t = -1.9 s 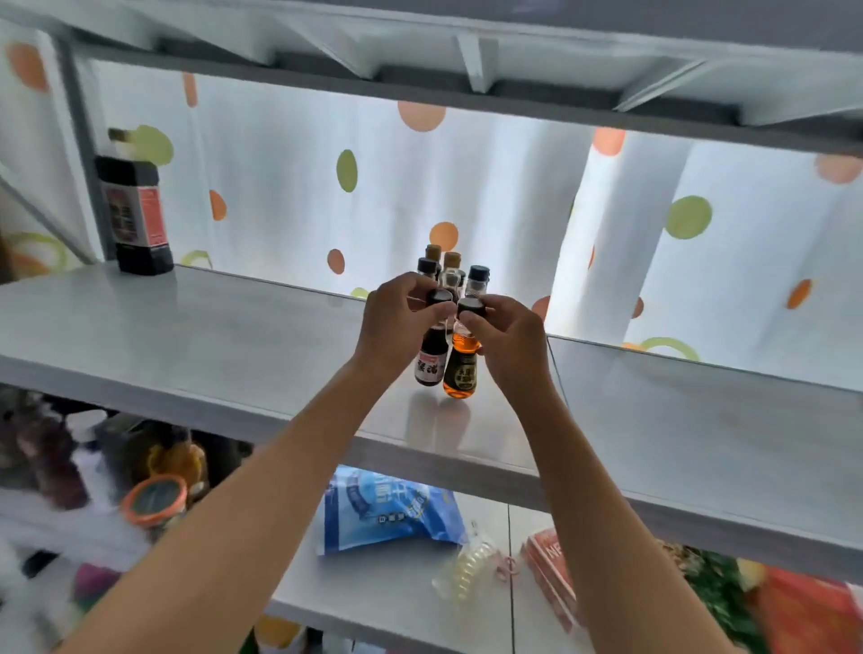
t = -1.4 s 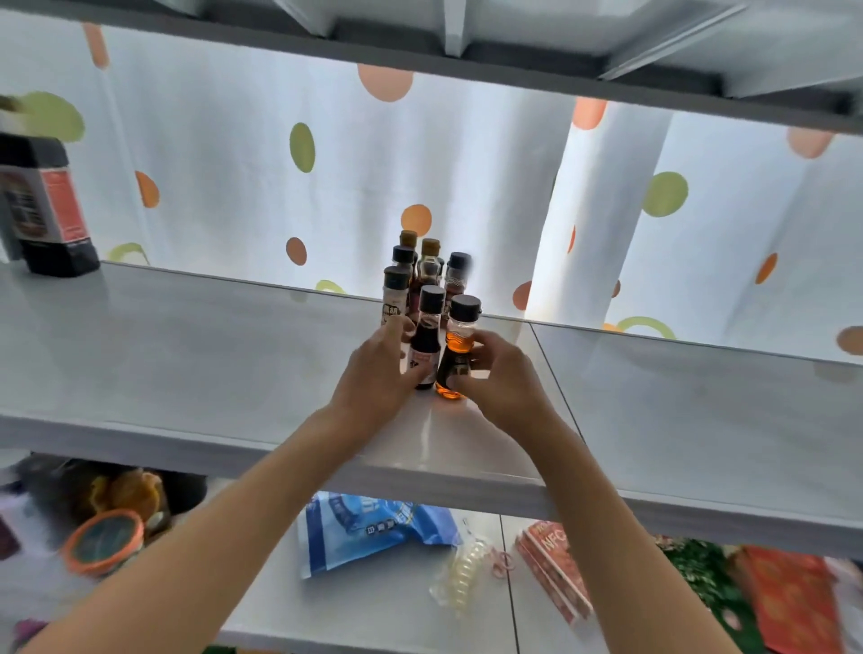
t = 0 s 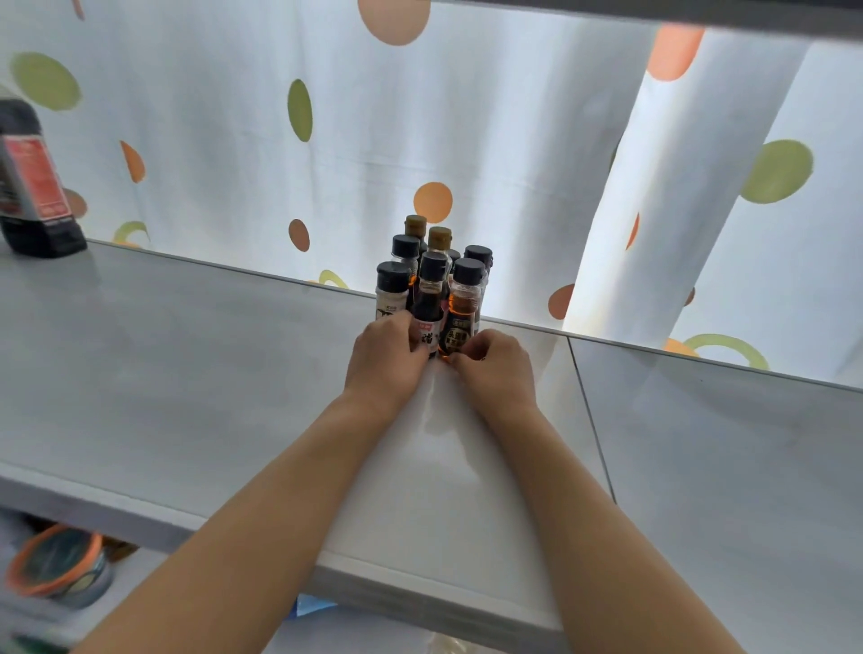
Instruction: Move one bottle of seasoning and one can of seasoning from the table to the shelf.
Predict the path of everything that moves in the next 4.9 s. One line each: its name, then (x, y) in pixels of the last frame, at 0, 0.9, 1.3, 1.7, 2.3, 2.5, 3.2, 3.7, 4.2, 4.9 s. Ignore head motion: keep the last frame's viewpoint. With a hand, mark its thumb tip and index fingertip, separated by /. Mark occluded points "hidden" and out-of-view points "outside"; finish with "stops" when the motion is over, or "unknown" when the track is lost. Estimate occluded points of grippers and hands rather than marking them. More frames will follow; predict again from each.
left hand: (419, 343)/(415, 336) (433, 357)/(429, 356) (410, 411)/(409, 402) (360, 636)/(344, 553) unknown
right hand: (453, 356)/(458, 356) (455, 369)/(447, 370) (426, 421)/(442, 388) (387, 634)/(392, 524) unknown

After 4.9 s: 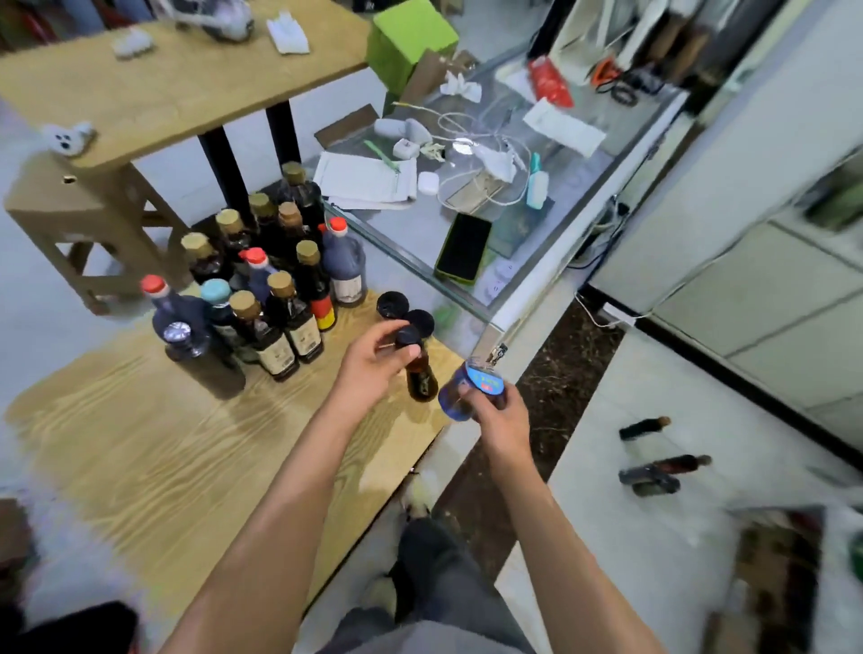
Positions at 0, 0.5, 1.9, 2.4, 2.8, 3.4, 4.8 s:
small amber oil bottle with black cap: (417, 367) (630, 425) hidden hidden hidden hidden hidden
blue seasoning can: (471, 391) (701, 479) hidden hidden hidden hidden hidden
left hand: (415, 352)/(411, 327) (651, 386)/(660, 363) unknown
right hand: (463, 390)/(481, 381) (733, 493)/(719, 468) unknown

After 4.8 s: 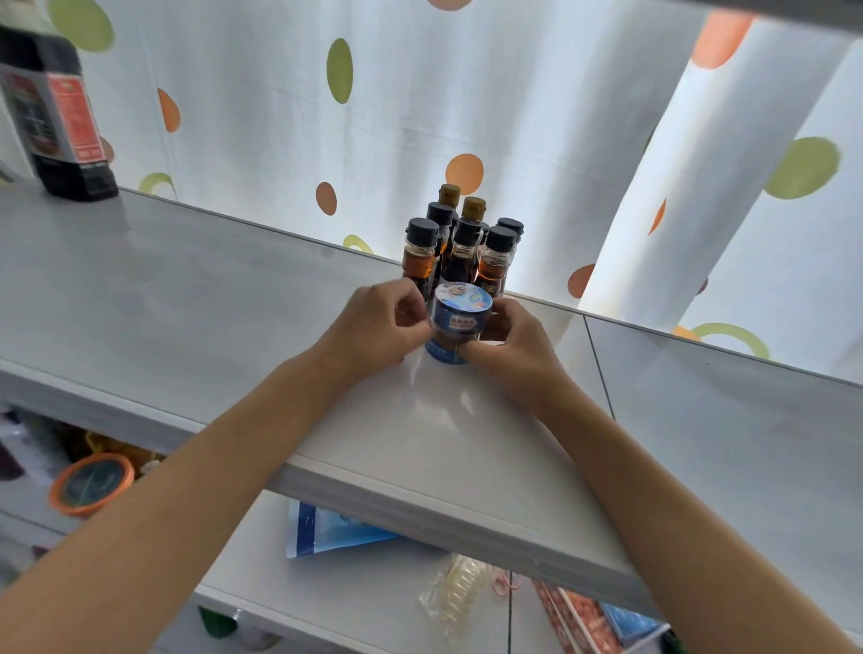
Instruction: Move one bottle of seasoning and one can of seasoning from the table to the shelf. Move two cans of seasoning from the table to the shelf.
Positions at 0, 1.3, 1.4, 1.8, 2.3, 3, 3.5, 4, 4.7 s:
left hand: (425, 326)/(418, 319) (420, 323)/(427, 313) (417, 321)/(424, 311) (408, 341)/(411, 345) (379, 514)/(363, 468) unknown
right hand: (458, 350)/(472, 305) (467, 347)/(468, 299) (467, 349)/(461, 299) (493, 352)/(490, 331) (460, 553)/(435, 471) unknown

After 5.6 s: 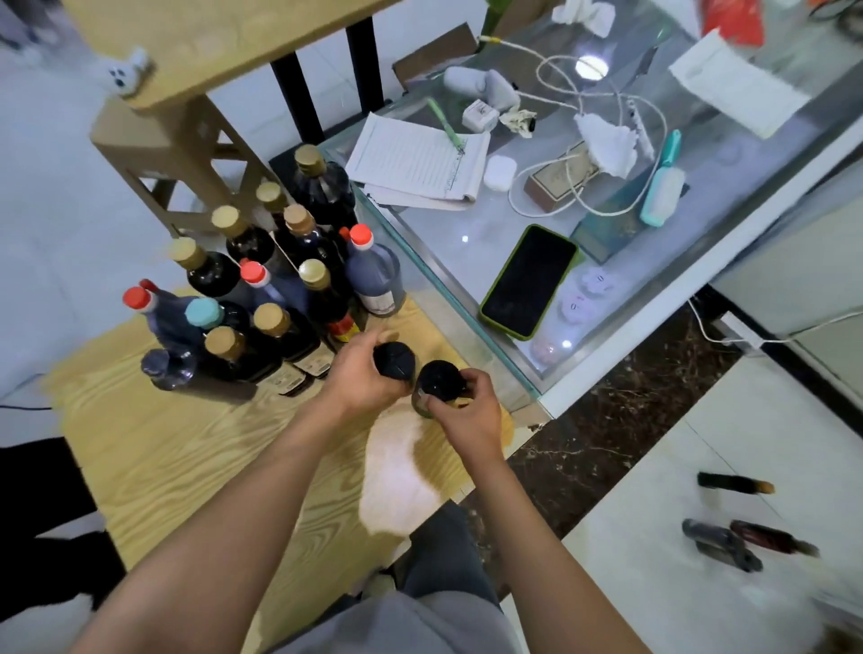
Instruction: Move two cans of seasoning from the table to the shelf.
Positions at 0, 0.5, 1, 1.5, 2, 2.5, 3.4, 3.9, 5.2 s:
red seasoning can with black lid: (392, 364) (377, 503) outside hidden hidden hidden hidden hidden hidden
green seasoning can with black lid: (437, 387) (445, 562) outside hidden hidden hidden hidden hidden hidden
left hand: (414, 385)/(396, 333) (373, 506)/(386, 440) outside unknown
right hand: (422, 396)/(454, 374) (459, 550)/(462, 495) unknown

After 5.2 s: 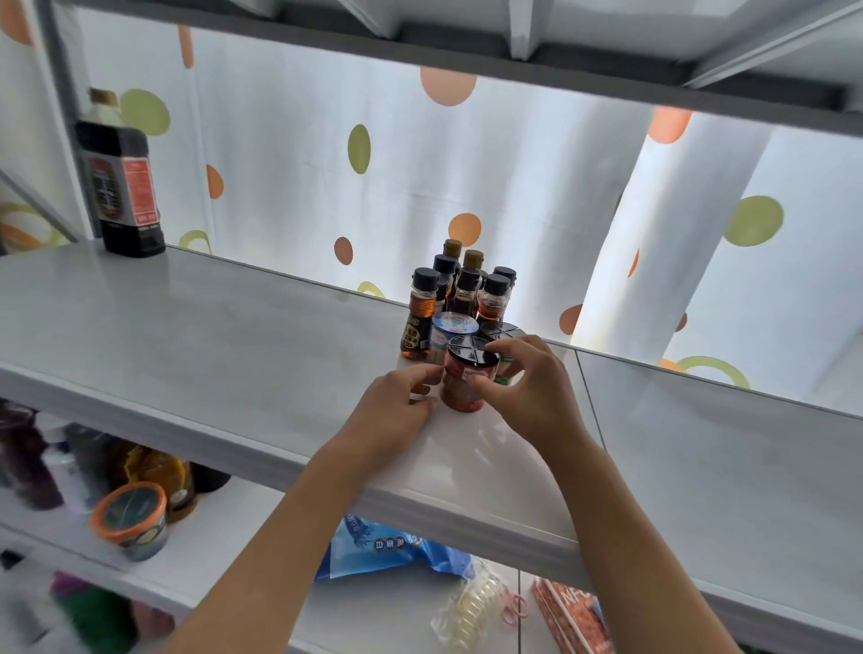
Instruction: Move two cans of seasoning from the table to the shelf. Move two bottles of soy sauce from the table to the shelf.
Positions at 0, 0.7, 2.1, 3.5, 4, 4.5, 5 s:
left hand: (432, 398)/(443, 363) (422, 407)/(423, 408) unknown
right hand: (469, 380)/(484, 347) (493, 377)/(510, 346) unknown

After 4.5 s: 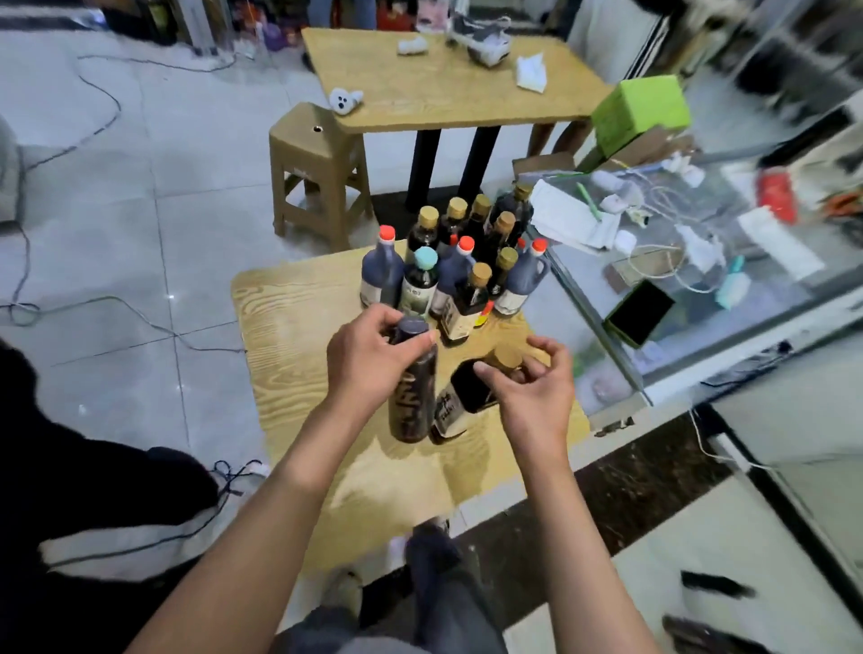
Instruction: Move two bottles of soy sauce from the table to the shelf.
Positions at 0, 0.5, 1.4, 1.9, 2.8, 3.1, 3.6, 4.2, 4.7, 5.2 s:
dark soy sauce bottle with black cap: (411, 383) outside hidden hidden hidden hidden hidden hidden hidden hidden
soy sauce bottle with gold cap and cream label: (467, 395) outside hidden hidden hidden hidden hidden hidden hidden hidden
left hand: (437, 331)/(407, 328) (847, 537)/(763, 468) unknown
right hand: (477, 364)/(523, 342) (859, 574)/outside unknown

